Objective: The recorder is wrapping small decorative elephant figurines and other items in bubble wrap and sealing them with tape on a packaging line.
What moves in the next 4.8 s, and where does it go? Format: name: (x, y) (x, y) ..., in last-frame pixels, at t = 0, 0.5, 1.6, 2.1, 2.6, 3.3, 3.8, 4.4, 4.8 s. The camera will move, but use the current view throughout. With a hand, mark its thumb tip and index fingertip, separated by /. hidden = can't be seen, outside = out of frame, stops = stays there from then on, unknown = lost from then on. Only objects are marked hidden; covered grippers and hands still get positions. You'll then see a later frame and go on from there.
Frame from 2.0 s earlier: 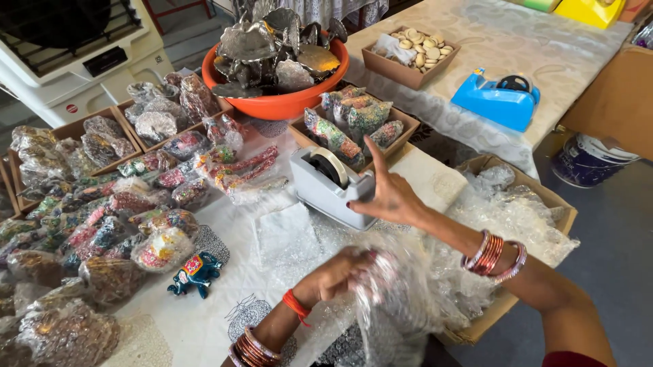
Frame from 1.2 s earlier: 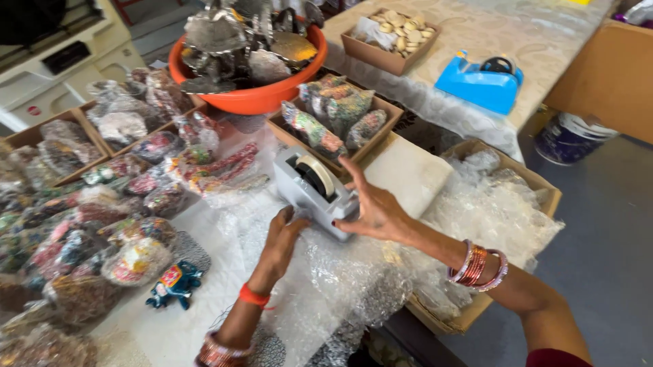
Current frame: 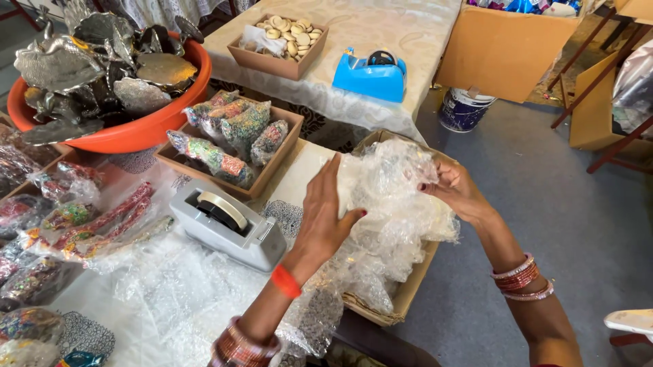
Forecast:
bubble wrap piece: hidden hidden hidden hidden (367, 231) (66, 298) outside outside outside
crumpled bunch of bubble wrap: (393, 202) (405, 202) (421, 193) (427, 191) (432, 210) (309, 322) stops
left hand: (364, 211)/(338, 158) (351, 190)/(346, 172) (348, 274)/(343, 270) (381, 206)/(386, 186) (354, 199)/(356, 197) outside/(1, 319) outside outside outside
right hand: (420, 188)/(417, 174) (430, 176)/(444, 147) (480, 103)/(485, 101) (440, 112)/(449, 106) (456, 108)/(459, 105) (367, 198)/(355, 179) outside/(36, 360) outside outside

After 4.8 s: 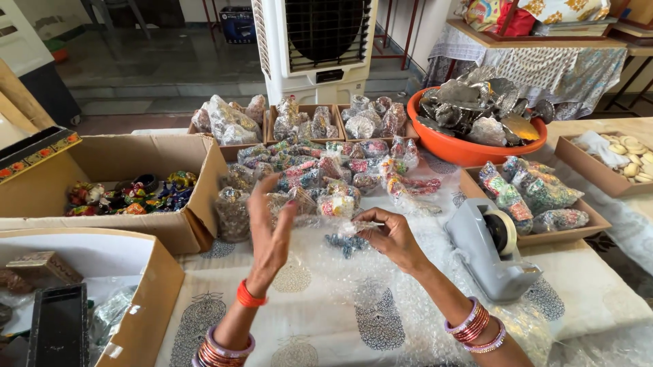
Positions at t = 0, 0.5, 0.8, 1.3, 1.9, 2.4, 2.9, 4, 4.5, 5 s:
bubble wrap piece: (352, 265) (358, 266) (360, 268) (359, 271) (365, 276) (371, 282) (367, 287) (368, 301) (375, 297) (381, 294)
left hand: (293, 206)/(279, 180) (334, 207)/(332, 206) (333, 204)/(333, 203) (355, 210)/(353, 217) (365, 234)/(361, 223) (364, 238)/(365, 230) (367, 237)/(370, 236) (363, 225)/(366, 235) (367, 230)/(375, 234) (376, 244)/(375, 233)
right hand: (358, 235)/(355, 224) (366, 234)/(363, 229) (370, 234)/(367, 233) (361, 248)/(379, 216) (374, 236)/(380, 222) (379, 234)/(375, 224) (382, 237)/(377, 226) (404, 228)/(402, 221) (384, 242)/(392, 228) (387, 241)/(387, 230)

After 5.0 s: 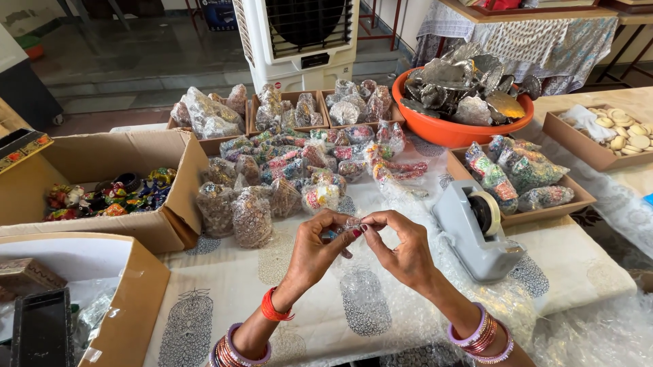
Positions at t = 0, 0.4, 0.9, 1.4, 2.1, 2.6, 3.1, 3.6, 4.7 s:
bubble wrap piece: (362, 285) (365, 288) (366, 298) (374, 294) (364, 283) (358, 288) (361, 283) (354, 285) (365, 287)
left hand: (356, 234)/(355, 223) (355, 236)/(355, 228) (348, 240)/(349, 236) (352, 238)/(353, 234) (338, 231)/(338, 233) (323, 224)/(321, 218) (339, 234)/(349, 227) (358, 248)/(348, 222) (353, 247)/(352, 218)
right hand: (367, 231)/(367, 220) (365, 233)/(368, 221) (375, 225)/(371, 229) (364, 236)/(363, 225) (381, 211)/(371, 216) (398, 210)/(400, 210) (368, 247)/(366, 219) (368, 243)/(365, 230) (368, 243)/(367, 229)

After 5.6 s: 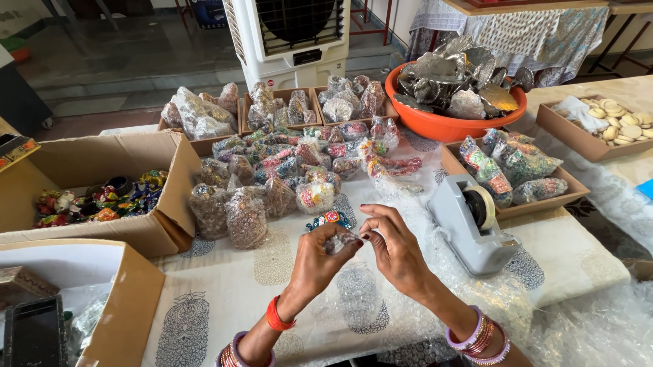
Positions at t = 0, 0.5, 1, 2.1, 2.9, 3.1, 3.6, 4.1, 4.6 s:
bubble wrap piece: (359, 291) (364, 283) (353, 284) (357, 286) (343, 285) (340, 286) (342, 288) (327, 306) (326, 304)
left hand: (358, 245)/(350, 240) (344, 236)/(339, 234) (336, 225)/(341, 214) (347, 237)/(339, 236) (337, 236)/(328, 234) (340, 234)/(330, 231) (336, 233)/(339, 229) (331, 232)/(332, 236) (347, 243)/(351, 242)
right hand: (368, 233)/(365, 227) (378, 218)/(371, 219) (374, 224)/(368, 210) (365, 229)/(364, 225) (380, 216)/(374, 213) (369, 228)/(369, 215) (364, 234)/(361, 231) (395, 208)/(390, 200) (366, 223)/(359, 220)

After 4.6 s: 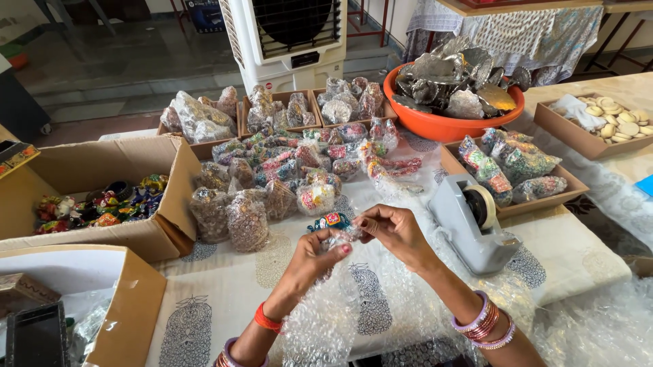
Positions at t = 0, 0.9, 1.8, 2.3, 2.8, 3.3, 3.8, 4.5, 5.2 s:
bubble wrap piece: (324, 306) (333, 331) outside outside outside (214, 365) (277, 349) (330, 319) (340, 296)
left hand: (344, 244)/(348, 244) (340, 289)/(346, 287) outside/(53, 366) outside outside (204, 361)/(217, 341) (268, 342)/(277, 326) (355, 289)/(364, 284) (319, 243)/(317, 241)
right hand: (363, 224)/(356, 221) (449, 157)/(443, 156) (269, 294)/(258, 293) (177, 357)/(169, 353) (208, 316)/(193, 313) (434, 300)/(427, 293) outside outside/(531, 349) (369, 290)/(359, 288)

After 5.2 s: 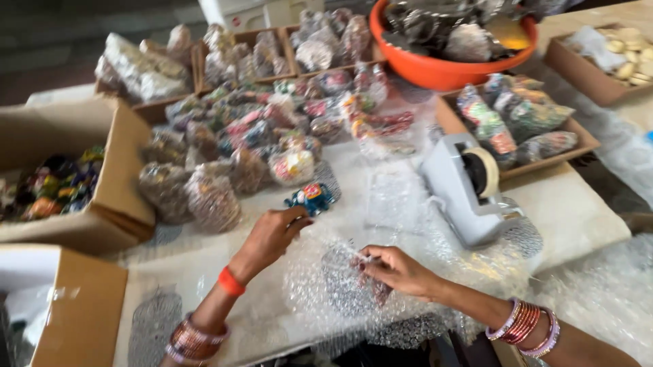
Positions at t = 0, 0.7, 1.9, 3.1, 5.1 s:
bubble wrap piece: (332, 277) (299, 265) (309, 262) (319, 274) (315, 276)
left hand: (307, 222)/(305, 220) (245, 224)/(241, 226) (297, 224)/(290, 223) (298, 225)/(293, 221) (315, 196)/(306, 170)
right hand: (363, 270)/(352, 265) (338, 242)/(337, 240) (342, 214)/(336, 208) (349, 253)/(349, 245) (507, 320)/(484, 289)

